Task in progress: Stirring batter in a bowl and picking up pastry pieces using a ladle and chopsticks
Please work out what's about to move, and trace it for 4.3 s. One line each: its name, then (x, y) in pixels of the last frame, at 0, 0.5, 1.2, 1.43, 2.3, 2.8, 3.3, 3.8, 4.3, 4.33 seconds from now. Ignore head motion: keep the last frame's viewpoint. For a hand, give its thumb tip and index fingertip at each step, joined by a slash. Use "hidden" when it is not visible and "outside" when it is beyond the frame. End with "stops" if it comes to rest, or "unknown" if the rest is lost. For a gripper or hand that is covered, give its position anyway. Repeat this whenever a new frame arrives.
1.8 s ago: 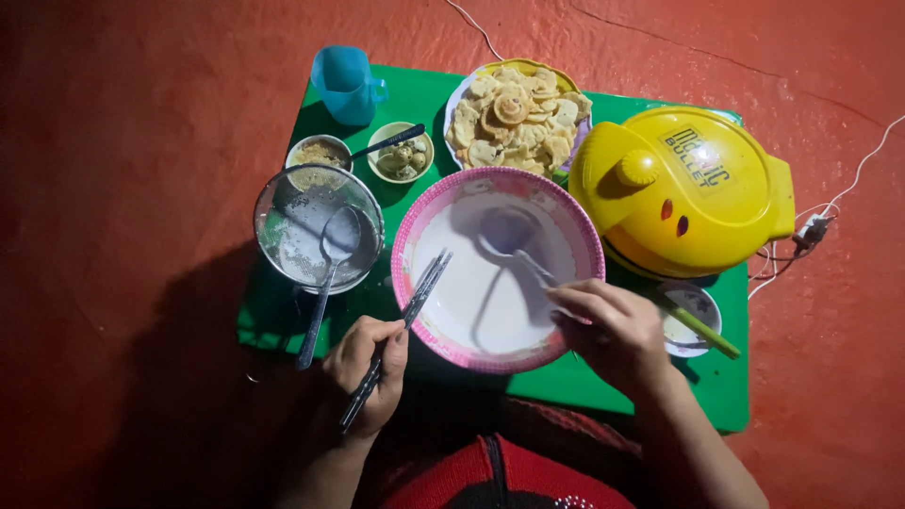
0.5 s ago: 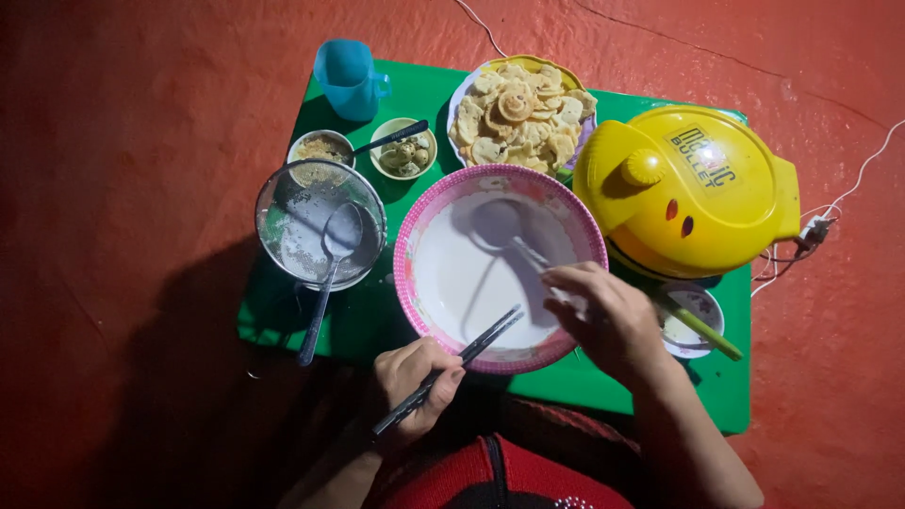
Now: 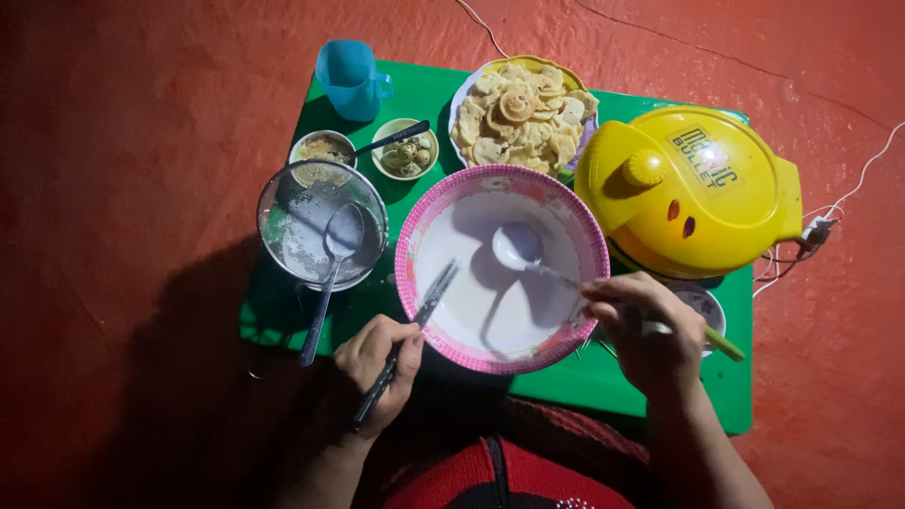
metal ladle: (549, 273) (543, 293) (566, 281) (553, 331) (503, 275) (542, 305) (523, 306) (502, 308) (541, 260) (532, 262)
pair of black chopsticks: (407, 341) (447, 372) (449, 371) (418, 351) (397, 343) (413, 348) (454, 375) stops
left hand: (418, 337)/(415, 339) (456, 373)/(458, 372) (457, 374)/(457, 372) (423, 353)/(425, 350) (395, 342)/(397, 334) (420, 344)/(419, 345) (462, 374)/(462, 377) stops
right hand: (590, 311)/(592, 292) (596, 321)/(593, 299) (598, 300)/(592, 299) (607, 339)/(589, 331) (529, 319)/(520, 301) (579, 323)/(573, 315) (569, 321)/(556, 312) (551, 327)/(536, 314) (570, 292)/(564, 286) (563, 295)/(555, 288)

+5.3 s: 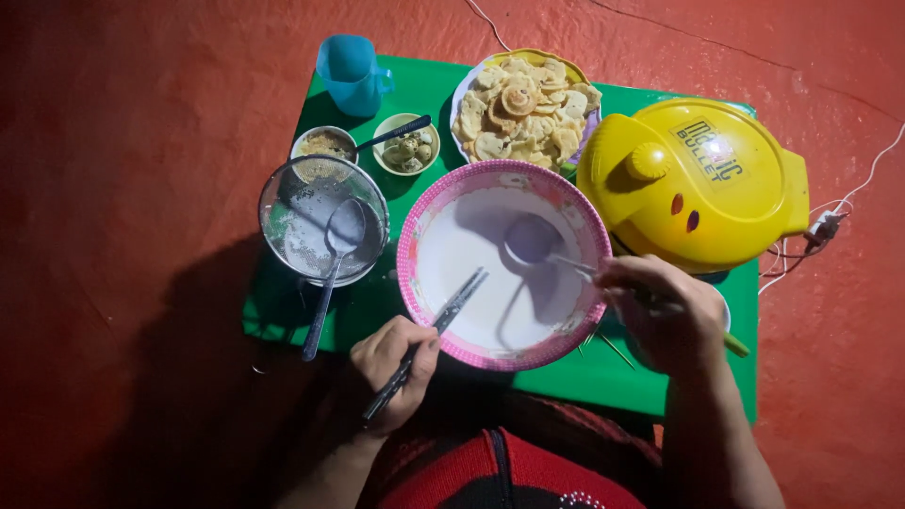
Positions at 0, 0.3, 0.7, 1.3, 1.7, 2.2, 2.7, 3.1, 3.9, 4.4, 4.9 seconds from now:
metal ladle: (568, 263) (520, 303) (567, 312) (547, 266) (564, 308) (594, 289) (507, 276) (556, 245) (588, 202) (577, 255) (531, 264)
pair of black chopsticks: (426, 341) (407, 330) (406, 333) (404, 333) (413, 346) (400, 339) (393, 336) (414, 343) (421, 347) (423, 347) (403, 333)
left hand: (432, 339)/(432, 339) (412, 326)/(410, 324) (409, 330)/(408, 325) (408, 329)/(409, 326) (417, 339)/(418, 341) (401, 333)/(402, 331) (386, 336)/(391, 330) (413, 343)/(415, 337) (428, 344)/(427, 348) (431, 341)/(428, 346) (408, 328)/(407, 328)
right hand: (605, 286)/(604, 270) (571, 329)/(564, 303) (604, 322)/(591, 318) (575, 307)/(576, 292) (614, 328)/(602, 315) (649, 306)/(633, 287) (557, 278)/(547, 269) (618, 263)/(611, 254) (865, 232)/(827, 213) (720, 267)/(673, 277) (566, 304)/(553, 292)

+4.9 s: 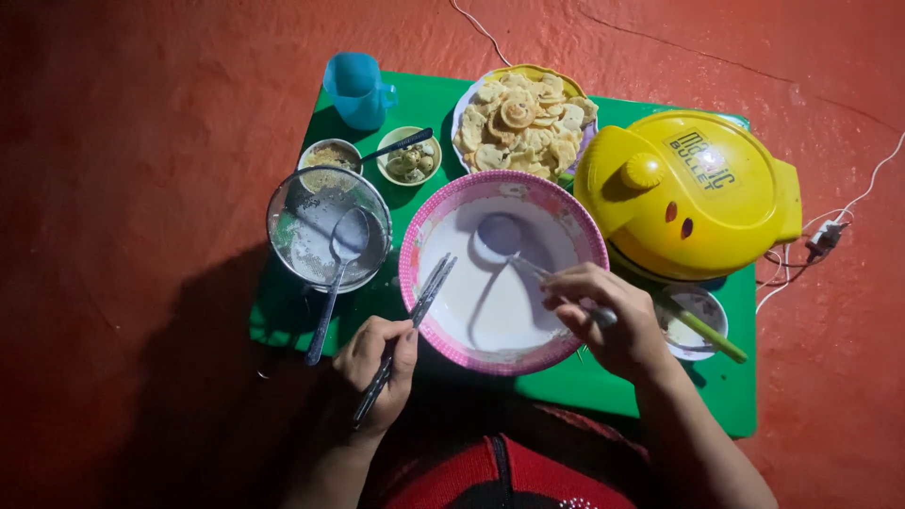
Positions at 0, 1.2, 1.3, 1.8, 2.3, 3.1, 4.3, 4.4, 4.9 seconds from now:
metal ladle: (529, 269) (503, 295) (501, 288) (547, 329) (506, 312) (509, 289) (540, 265) (512, 273) (571, 312)
pair of black chopsticks: (404, 336) (456, 374) (456, 368) (412, 334) (457, 377) (461, 372) (419, 348) (434, 357) (424, 345)
left hand: (409, 332)/(409, 332) (464, 372)/(463, 377) (464, 369)/(462, 374) (420, 327)/(416, 330) (469, 374)/(467, 377) (469, 372)/(466, 379) (428, 344)/(424, 350) (441, 353)/(435, 363) (436, 342)/(430, 350)
right hand: (563, 308)/(551, 296) (549, 311)/(533, 304) (547, 307)/(531, 295) (594, 339)/(581, 322) (550, 322)/(541, 312) (548, 312)/(533, 306) (555, 300)/(549, 296) (530, 306)/(525, 299) (598, 314)/(580, 322)

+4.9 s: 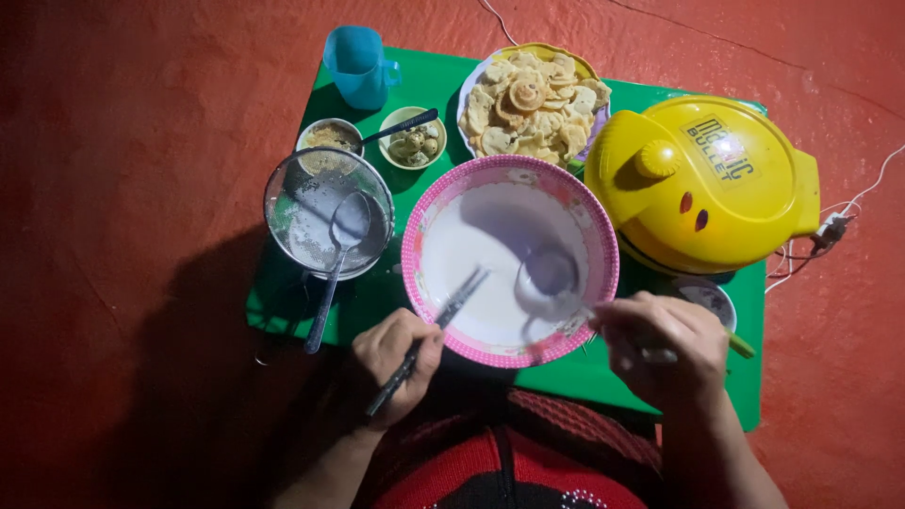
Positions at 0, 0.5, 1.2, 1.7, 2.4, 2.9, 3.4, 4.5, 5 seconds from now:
metal ladle: (580, 307) (568, 279) (551, 314) (565, 298) (552, 286) (552, 263) (533, 271) (537, 326) (529, 322)
pair of black chopsticks: (427, 338) (405, 326) (409, 330) (418, 335) (421, 351) (453, 362) (442, 348) (414, 335) (410, 335)
left hand: (439, 335)/(432, 342) (406, 324)/(407, 323) (413, 325)/(413, 324) (430, 332)/(425, 339) (433, 341)/(427, 352) (469, 358)/(466, 352) (455, 344)/(451, 344) (426, 327)/(420, 328) (417, 325)/(414, 328)
right hand: (608, 310)/(589, 317) (588, 300)/(582, 302) (587, 321)/(581, 316) (596, 323)/(590, 319) (585, 320)/(574, 312) (565, 309)/(558, 303) (556, 313)/(550, 305) (592, 345)/(580, 333) (572, 347)/(561, 340)

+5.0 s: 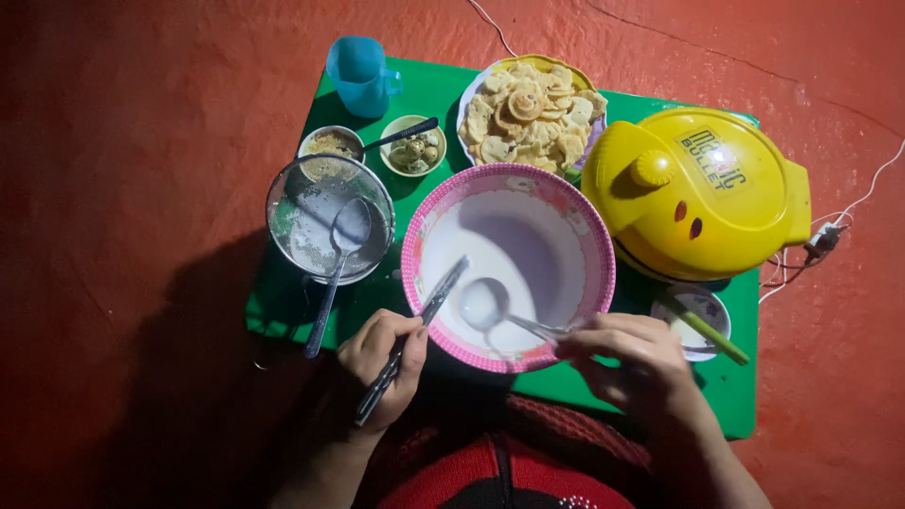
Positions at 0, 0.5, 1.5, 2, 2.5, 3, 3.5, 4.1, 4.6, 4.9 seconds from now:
metal ladle: (530, 327) (576, 297) (578, 277) (520, 315) (508, 282) (558, 328) (576, 247) (506, 292) (552, 256) (565, 265)
pair of black chopsticks: (413, 338) (412, 337) (418, 347) (437, 364) (432, 354) (405, 331) (400, 330) (400, 333) (403, 338) (403, 340)
left hand: (419, 329)/(417, 332) (419, 327)/(416, 329) (423, 336)/(421, 347) (442, 354)/(439, 368) (439, 345)/(436, 357) (412, 320)/(414, 324) (405, 319)/(405, 323) (400, 328)/(402, 326) (402, 335)/(404, 332) (402, 336)/(403, 334)
right hand: (573, 352)/(562, 345) (602, 312)/(590, 316) (600, 306)/(588, 308) (573, 331)/(560, 329) (555, 314)/(546, 302) (605, 337)/(586, 338) (610, 294)/(597, 270) (567, 299)/(560, 279) (604, 281)/(600, 260) (631, 307)/(616, 290)

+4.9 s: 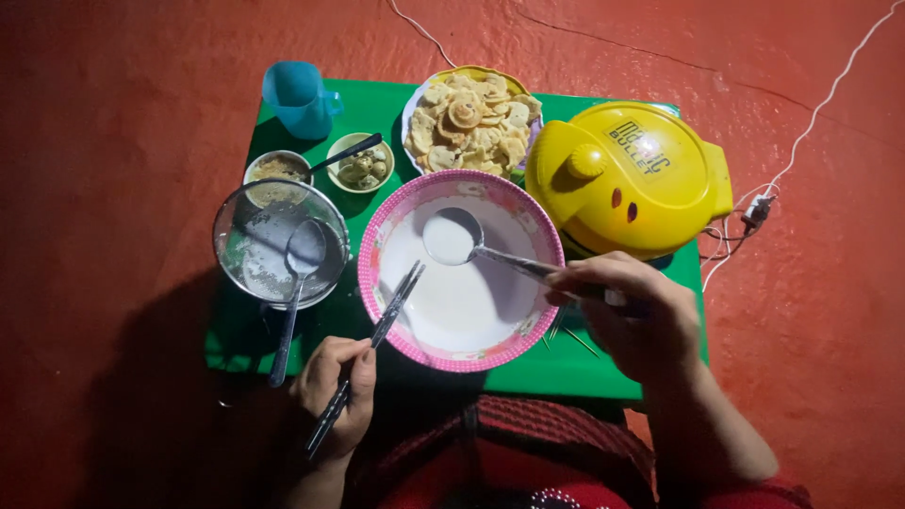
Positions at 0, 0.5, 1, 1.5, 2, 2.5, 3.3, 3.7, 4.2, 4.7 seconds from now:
metal ladle: (512, 260) (543, 215) (567, 192) (493, 268) (514, 261) (510, 260) (468, 300) (466, 277) (488, 324) (518, 290)
pair of black chopsticks: (366, 355) (371, 359) (373, 358) (369, 347) (411, 368) (427, 372) (410, 373) (416, 370) (371, 349) (385, 360)
left hand: (365, 352)/(366, 349) (370, 354)/(372, 354) (373, 355)/(375, 353) (369, 344)/(370, 340) (416, 364)/(417, 368) (432, 366)/(435, 373) (417, 366)/(416, 376) (422, 367)/(421, 376) (375, 339)/(373, 341) (389, 351)/(391, 359)
right hand: (576, 292)/(562, 278) (722, 331)/(733, 282) (734, 416)/(752, 387) (540, 301)/(534, 285) (561, 302)/(553, 289) (550, 302)/(535, 298) (532, 316)/(511, 298) (510, 302)/(503, 290) (528, 340)/(524, 326) (544, 312)/(546, 305)

